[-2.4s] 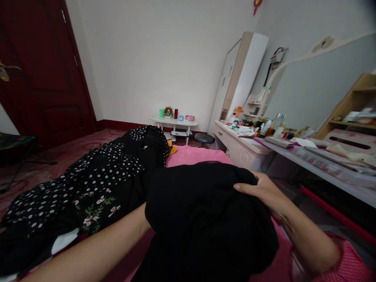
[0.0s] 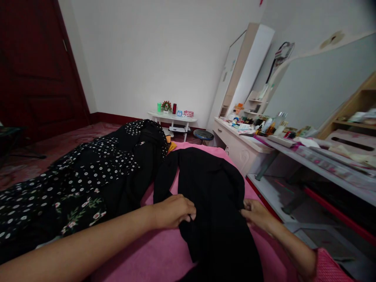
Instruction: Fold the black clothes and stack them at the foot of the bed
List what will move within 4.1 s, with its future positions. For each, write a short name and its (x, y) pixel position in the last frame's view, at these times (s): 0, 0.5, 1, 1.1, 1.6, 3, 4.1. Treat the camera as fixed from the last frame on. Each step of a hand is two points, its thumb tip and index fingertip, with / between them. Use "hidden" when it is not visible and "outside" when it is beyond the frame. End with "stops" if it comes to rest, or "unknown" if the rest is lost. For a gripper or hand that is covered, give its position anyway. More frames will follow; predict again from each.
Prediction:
black long-sleeved top: (213, 208) (198, 217) (192, 205) (192, 205) (195, 194) (196, 203) (204, 217)
left hand: (188, 216)/(194, 224) (151, 262)/(153, 271) (172, 173)/(176, 158) (170, 173)/(175, 164) (168, 164)/(173, 153) (143, 215)/(161, 210) (122, 279)/(139, 280)
right hand: (241, 210)/(248, 209) (246, 195)/(246, 191) (223, 183)/(226, 176) (224, 181)/(225, 178) (227, 158)/(228, 151) (224, 266)/(205, 232) (272, 253)/(256, 238)

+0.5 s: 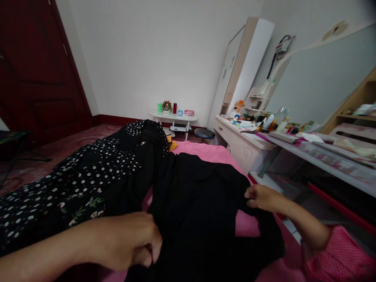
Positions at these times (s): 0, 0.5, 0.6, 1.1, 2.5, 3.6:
black long-sleeved top: (199, 215) (193, 204) (194, 203) (197, 193) (197, 201) (205, 215)
left hand: (152, 259)/(155, 268) (173, 172)/(177, 158) (171, 173)/(176, 164) (169, 163)/(173, 152) (144, 214)/(162, 209) (125, 276)/(142, 277)
right hand: (248, 192)/(247, 189) (224, 181)/(227, 174) (225, 179)/(226, 176) (227, 156)/(229, 149) (226, 263)/(206, 230) (274, 249)/(258, 235)

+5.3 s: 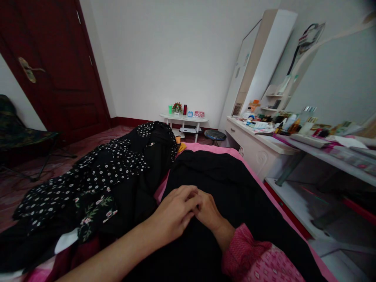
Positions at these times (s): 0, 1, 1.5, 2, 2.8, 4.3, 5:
black long-sleeved top: (226, 200) (212, 204) (198, 199) (198, 201) (208, 196) (208, 189) (230, 213)
left hand: (190, 211)/(204, 202) (172, 252)/(173, 234) (182, 242)/(175, 234) (181, 241)/(174, 232) (213, 258)/(219, 246) (213, 213)/(209, 193) unknown
right hand: (190, 199)/(184, 197) (232, 178)/(226, 175) (195, 157)/(198, 155) (192, 159)/(195, 155) (219, 151)/(223, 150) (195, 159)/(199, 152) (229, 181)/(232, 175)

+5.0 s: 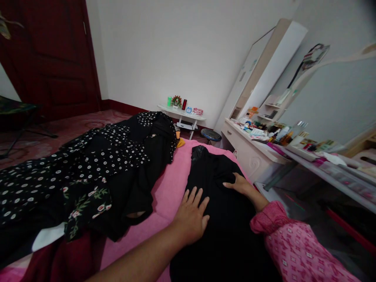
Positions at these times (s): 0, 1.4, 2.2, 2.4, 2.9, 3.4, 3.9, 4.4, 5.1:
black long-sleeved top: (223, 213) (222, 199) (224, 208) (220, 222) (216, 227) (220, 204) (205, 190) (207, 194) (232, 220)
right hand: (226, 182)/(229, 177) (221, 228)/(216, 217) (225, 245)/(218, 236) (230, 224)/(228, 218) (230, 229)/(219, 227) (218, 169)/(216, 169) (210, 153)/(210, 156) (194, 157)/(191, 155) outside/(208, 267)

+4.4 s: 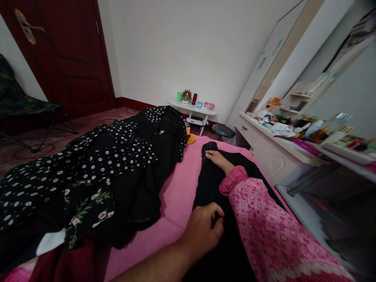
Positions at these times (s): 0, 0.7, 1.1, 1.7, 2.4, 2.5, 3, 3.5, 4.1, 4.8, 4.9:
black long-sleeved top: (222, 200) (259, 240) (255, 246) (245, 217) (238, 241) (235, 226) (214, 217) (201, 208) (232, 239) (231, 244) (236, 246)
left hand: (219, 222)/(225, 219) (205, 208)/(211, 200) (204, 199)/(206, 189) (212, 210)/(211, 196) (219, 200)/(206, 185) (217, 203)/(206, 186) (210, 205)/(216, 192) (185, 189)/(188, 180) (214, 223)/(217, 205) (216, 227)/(216, 210) (217, 206)/(212, 189)
right hand: (206, 156)/(203, 154) outside outside outside/(244, 274) (230, 224)/(232, 225) (223, 178)/(224, 179) (210, 160)/(214, 156) (188, 151)/(193, 148) (299, 232)/(291, 220) (357, 203)/(354, 194) (345, 186)/(338, 169)

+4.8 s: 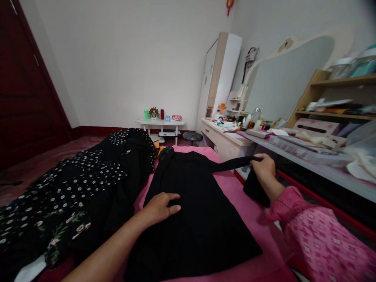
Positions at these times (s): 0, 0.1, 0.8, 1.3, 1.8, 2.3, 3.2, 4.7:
black long-sleeved top: (194, 215) (194, 214) (186, 209) (176, 208) (171, 205) (179, 197) (179, 195) (174, 195)
left hand: (179, 206)/(181, 196) (178, 192)/(176, 183) (167, 191)/(171, 185) (169, 133)/(169, 131) (146, 146)/(147, 144) (172, 176)/(171, 172) (164, 179)/(169, 173) (170, 221)/(182, 220)
right hand: (252, 160)/(252, 156) (240, 153)/(237, 145) (230, 222)/(227, 205) (209, 216)/(203, 197) (183, 237)/(176, 235) (199, 160)/(199, 158) (182, 159)/(182, 154) (200, 169)/(194, 169)

